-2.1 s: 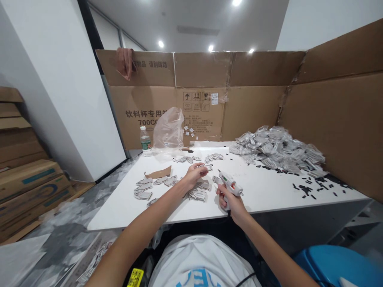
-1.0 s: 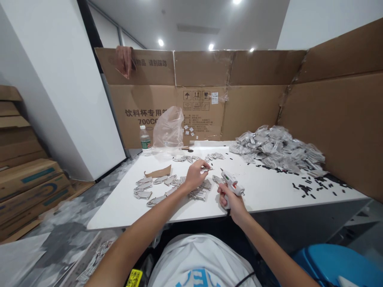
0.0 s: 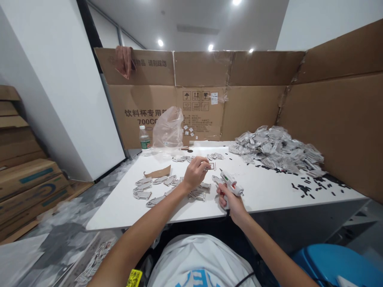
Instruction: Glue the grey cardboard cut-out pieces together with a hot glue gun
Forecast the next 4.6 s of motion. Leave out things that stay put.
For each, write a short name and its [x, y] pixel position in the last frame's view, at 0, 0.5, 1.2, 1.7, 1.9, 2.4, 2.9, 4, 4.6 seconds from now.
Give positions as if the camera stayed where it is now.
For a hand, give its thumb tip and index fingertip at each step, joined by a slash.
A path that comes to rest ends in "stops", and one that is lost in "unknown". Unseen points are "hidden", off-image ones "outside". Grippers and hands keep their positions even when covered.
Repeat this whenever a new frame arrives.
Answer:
small grey cardboard cut-out assembly: [211, 166] [208, 167] [207, 167] [207, 167] [207, 167] [207, 167] [205, 166] [212, 179] [215, 182]
left hand: [207, 167]/[210, 170] [212, 168]/[209, 168] [212, 167]/[207, 168] [209, 166]/[207, 168] [209, 167]/[207, 168] [208, 166]/[207, 168] [205, 166]/[208, 169] [210, 170]/[214, 174] [218, 177]/[223, 179]

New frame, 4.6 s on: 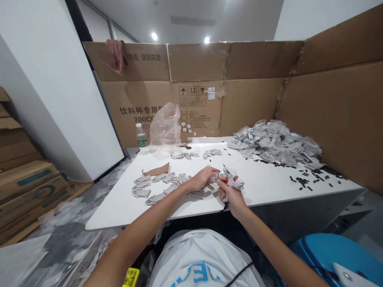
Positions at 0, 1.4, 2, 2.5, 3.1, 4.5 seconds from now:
left hand: [216, 173]/[222, 175] [217, 172]/[218, 176] [216, 170]/[218, 175] [216, 173]/[215, 174] [218, 178]/[218, 178] [212, 169]/[211, 172]

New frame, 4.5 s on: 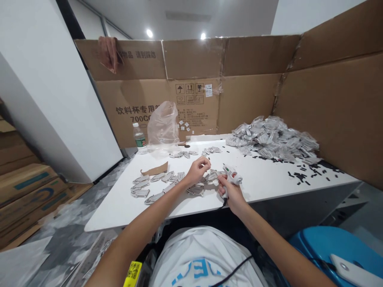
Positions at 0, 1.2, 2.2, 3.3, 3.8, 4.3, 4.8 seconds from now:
left hand: [210, 167]/[209, 170] [212, 166]/[209, 166] [218, 174]/[218, 175] [220, 174]/[218, 173] [221, 176]/[217, 176] stops

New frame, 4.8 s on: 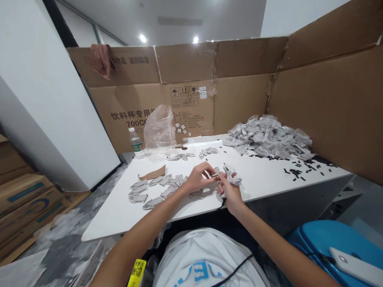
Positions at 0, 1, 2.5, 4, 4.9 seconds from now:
small grey cardboard cut-out assembly: [215, 173] [214, 172] [214, 173] [211, 177] [202, 165]
left hand: [218, 179]/[216, 176] [218, 181]/[217, 176] [215, 175]/[218, 171] [214, 182]/[213, 183] [207, 165]/[206, 169]
right hand: [219, 173]/[220, 176] [217, 175]/[219, 174] [215, 175]/[219, 177] [214, 177]/[216, 179] [213, 178]/[215, 180]

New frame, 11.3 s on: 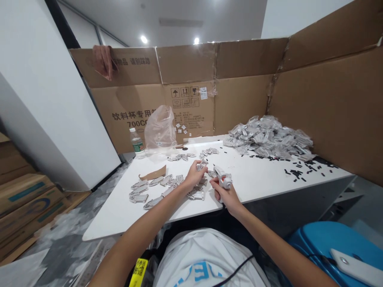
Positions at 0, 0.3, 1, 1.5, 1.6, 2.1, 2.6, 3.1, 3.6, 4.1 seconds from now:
left hand: [208, 168]/[204, 164] [207, 171]/[205, 166] [208, 169]/[206, 168] [210, 170]/[206, 170] [210, 170]/[207, 170] [212, 171]/[207, 170] [212, 170]/[207, 170] [207, 170]/[204, 167] [204, 175]/[205, 166] [207, 170]/[204, 167]

